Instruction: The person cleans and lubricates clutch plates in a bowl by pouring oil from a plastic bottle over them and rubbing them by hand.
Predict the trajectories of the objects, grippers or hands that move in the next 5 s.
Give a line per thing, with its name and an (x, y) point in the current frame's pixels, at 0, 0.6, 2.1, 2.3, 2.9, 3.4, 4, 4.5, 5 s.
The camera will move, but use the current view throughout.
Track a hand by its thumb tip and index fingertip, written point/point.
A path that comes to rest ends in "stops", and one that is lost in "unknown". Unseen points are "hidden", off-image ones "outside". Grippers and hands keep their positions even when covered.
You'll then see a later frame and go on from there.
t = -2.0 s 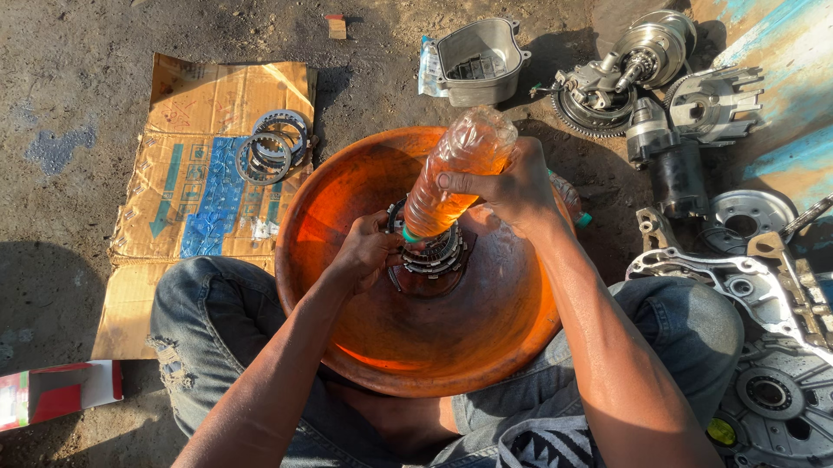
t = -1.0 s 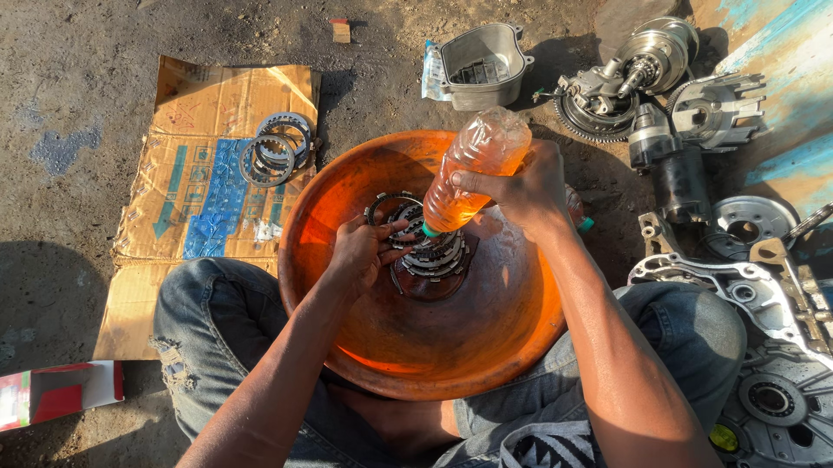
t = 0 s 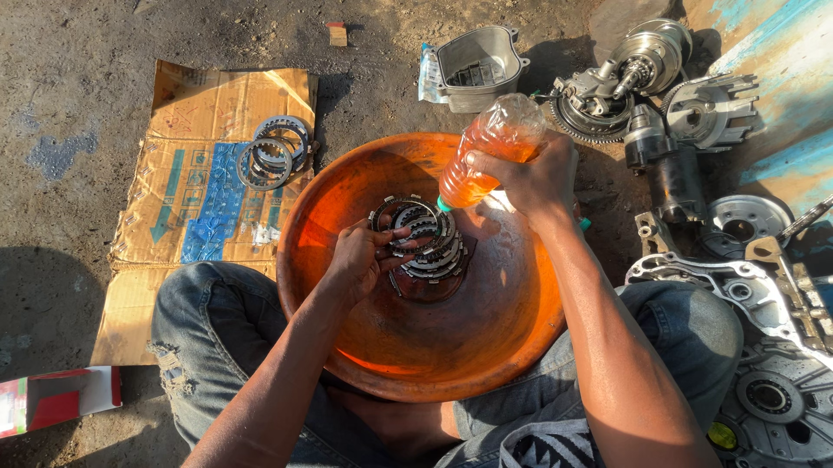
plastic oil bottle with green cap: (491, 151) (487, 144) (466, 155) (472, 147) (467, 157) (455, 169) (466, 161) (478, 144) (467, 149)
dark clutch plate ring: (405, 226) (423, 234) (410, 238) (404, 235) (409, 241) (382, 215) (377, 216) (388, 220) (417, 236)
left hand: (382, 233)/(389, 218) (404, 237)/(416, 222) (367, 190)/(435, 225) (367, 190)/(434, 225) (376, 189)/(443, 228) (332, 200)/(388, 192) (327, 208)/(379, 188) (342, 203)/(397, 196) (375, 197)/(427, 193)
right hand: (477, 156)/(487, 133) (476, 149)/(485, 130) (457, 158)/(464, 135) (459, 156)/(469, 128) (454, 165)/(471, 129) (439, 177)/(450, 153) (451, 169)/(464, 149) (462, 148)/(473, 131) (455, 154)/(465, 131)

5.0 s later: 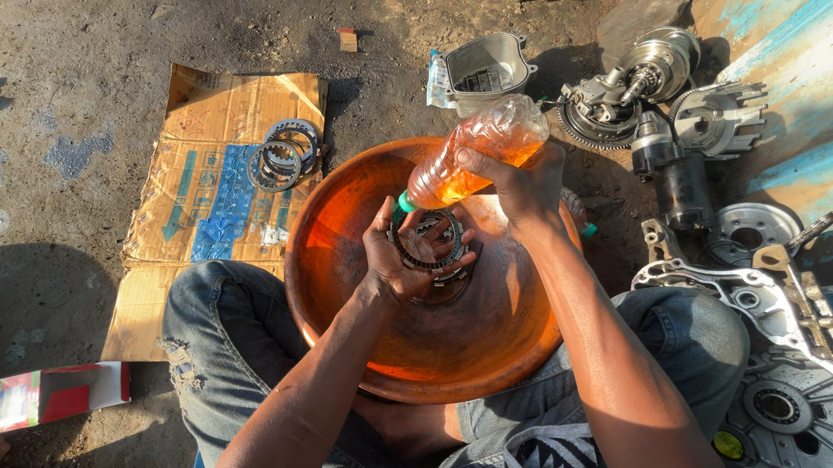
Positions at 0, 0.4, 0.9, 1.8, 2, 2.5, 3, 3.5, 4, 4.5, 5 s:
plastic oil bottle with green cap: (478, 153) (498, 151) (523, 149) (511, 155) (509, 159) (508, 155) (510, 154) (508, 154) (508, 151) (511, 158) (501, 164)
dark clutch plate ring: (426, 238) (414, 215) (402, 236) (424, 224) (419, 228) (425, 223) (408, 229) (418, 231) (426, 238) (402, 224) (357, 241)
left hand: (385, 199)/(436, 196) (378, 177)/(425, 176) (409, 198)/(409, 195) (439, 225)/(434, 198) (434, 211)/(426, 191) (434, 241)/(421, 188) (428, 219)/(414, 198) (442, 215)/(437, 194) (436, 222)/(438, 206) (387, 179)/(410, 186) (349, 201)/(350, 201)
right hand: (466, 158)/(476, 135) (501, 147)/(503, 131) (550, 127)/(526, 140) (538, 137)/(514, 155) (534, 138)/(511, 155) (535, 137)/(514, 152) (538, 135)/(513, 151) (536, 135)/(513, 150) (538, 132)/(512, 149) (537, 134)/(511, 154) (530, 139)/(506, 154)

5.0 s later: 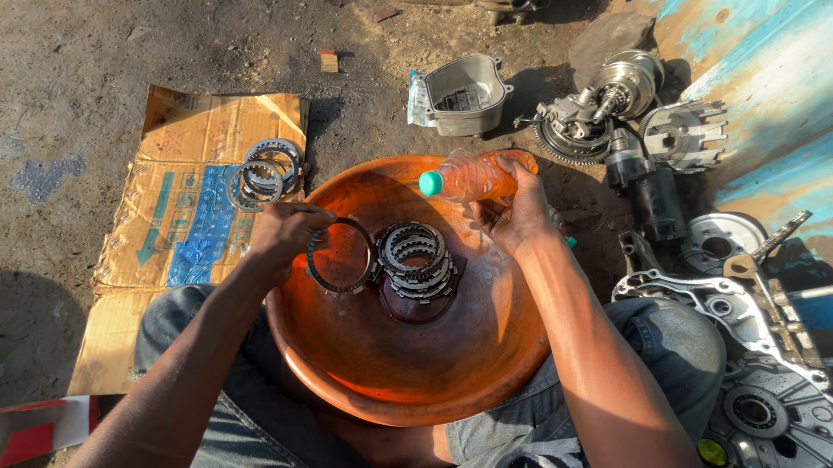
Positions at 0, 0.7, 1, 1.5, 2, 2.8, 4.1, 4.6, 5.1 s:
plastic oil bottle with green cap: (480, 175) (484, 171) (483, 170) (489, 167) (491, 165) (501, 158) (457, 166) (463, 162) (461, 159)
dark clutch plate ring: (341, 255) (278, 164) stops
thin dark clutch plate ring: (411, 257) (411, 257) (411, 257) (411, 257) (422, 246) (401, 228) (413, 254) (407, 252) (403, 243)
left hand: (332, 215)/(333, 216) (243, 178)/(252, 193) (309, 199)/(312, 197) (408, 248)/(407, 243) (425, 260)/(423, 246) (370, 212)/(375, 226) (385, 217)/(386, 233) (391, 218)/(393, 224) (370, 217)/(383, 226)
right hand: (507, 151)/(484, 166) (508, 148)/(488, 165) (507, 146)/(485, 162) (516, 147)/(498, 162) (517, 146)/(499, 162) (518, 142)/(506, 151) (447, 173)/(456, 151) (454, 169)/(468, 142) (454, 166)/(467, 145)

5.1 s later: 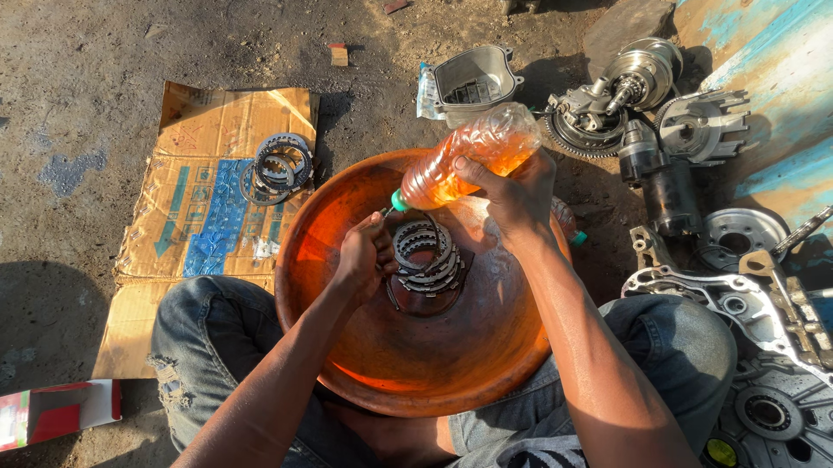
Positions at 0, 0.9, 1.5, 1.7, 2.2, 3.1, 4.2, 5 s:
plastic oil bottle with green cap: (470, 157) (465, 166) (478, 159) (475, 162) (457, 173) (461, 171) (459, 176) (482, 161)
thin dark clutch plate ring: (410, 242) (422, 241) (435, 237) (435, 242) (418, 238) (420, 237) (401, 223) (384, 244)
left hand: (378, 216)/(391, 224) (399, 229)/(407, 235) (411, 244)/(418, 227) (413, 240)/(423, 229) (396, 224)/(406, 220) (415, 251)/(410, 215) (421, 257)/(387, 210) (399, 218)/(354, 231)
right hand: (462, 164)/(476, 143) (453, 176)/(467, 149) (467, 166)/(481, 140) (464, 172)/(479, 141) (447, 183)/(454, 156) (448, 185)/(458, 153) (447, 190)/(454, 159) (469, 173)/(483, 144)

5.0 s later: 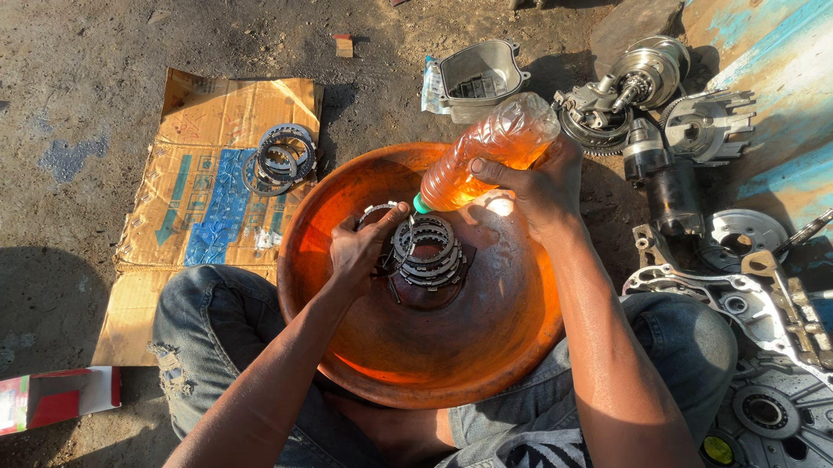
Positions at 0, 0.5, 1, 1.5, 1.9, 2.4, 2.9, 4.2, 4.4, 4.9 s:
plastic oil bottle with green cap: (489, 153) (481, 151) (479, 154) (477, 154) (473, 161) (473, 153) stops
thin dark clutch plate ring: (387, 237) (383, 236) (413, 250) (417, 249) (420, 253) (423, 241) (428, 245) stops
left hand: (403, 211)/(356, 224) (359, 191)/(421, 229) (384, 202)/(430, 223) (404, 227)/(422, 222) (409, 254)/(422, 217) (393, 221)/(412, 223) (400, 225)/(407, 221) (401, 229)/(400, 235) (393, 226)/(395, 231) (402, 235)/(413, 230)
right hand: (476, 166)/(491, 137) (480, 159)/(488, 130) (471, 165)/(485, 134) (468, 166)/(480, 138) (464, 173)/(473, 141) (460, 167)/(478, 135) stops

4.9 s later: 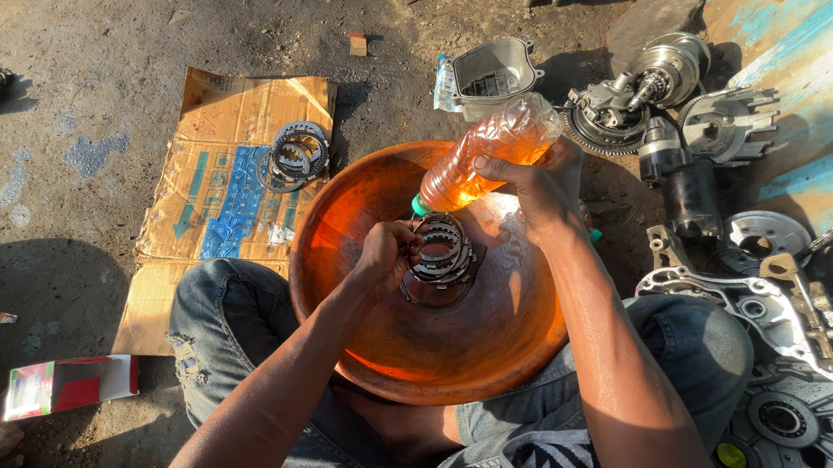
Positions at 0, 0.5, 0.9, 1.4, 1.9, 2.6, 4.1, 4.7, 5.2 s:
plastic oil bottle with green cap: (489, 153) (491, 154) (487, 157) (486, 162) (482, 164) (485, 164) (520, 140) (515, 148) (509, 151)
thin dark clutch plate ring: (433, 247) (434, 247) (445, 247) (450, 238) (445, 247) (458, 241) (416, 230) (304, 169) (283, 155)
left hand: (412, 234)/(423, 228) (420, 228)/(424, 233) (415, 229)/(433, 222) (418, 229)/(423, 228) (425, 238)/(433, 227) (431, 238)/(440, 227) (393, 224)/(391, 222) (270, 184)/(275, 179) (310, 193)/(307, 182)
right hand: (479, 164)/(491, 134) (480, 165)/(492, 135) (477, 167)/(487, 137) (475, 174)/(481, 144) (470, 176)/(478, 145) (474, 172)/(482, 142) (553, 126)/(534, 136) (547, 134)/(527, 136) (539, 138)/(521, 146)

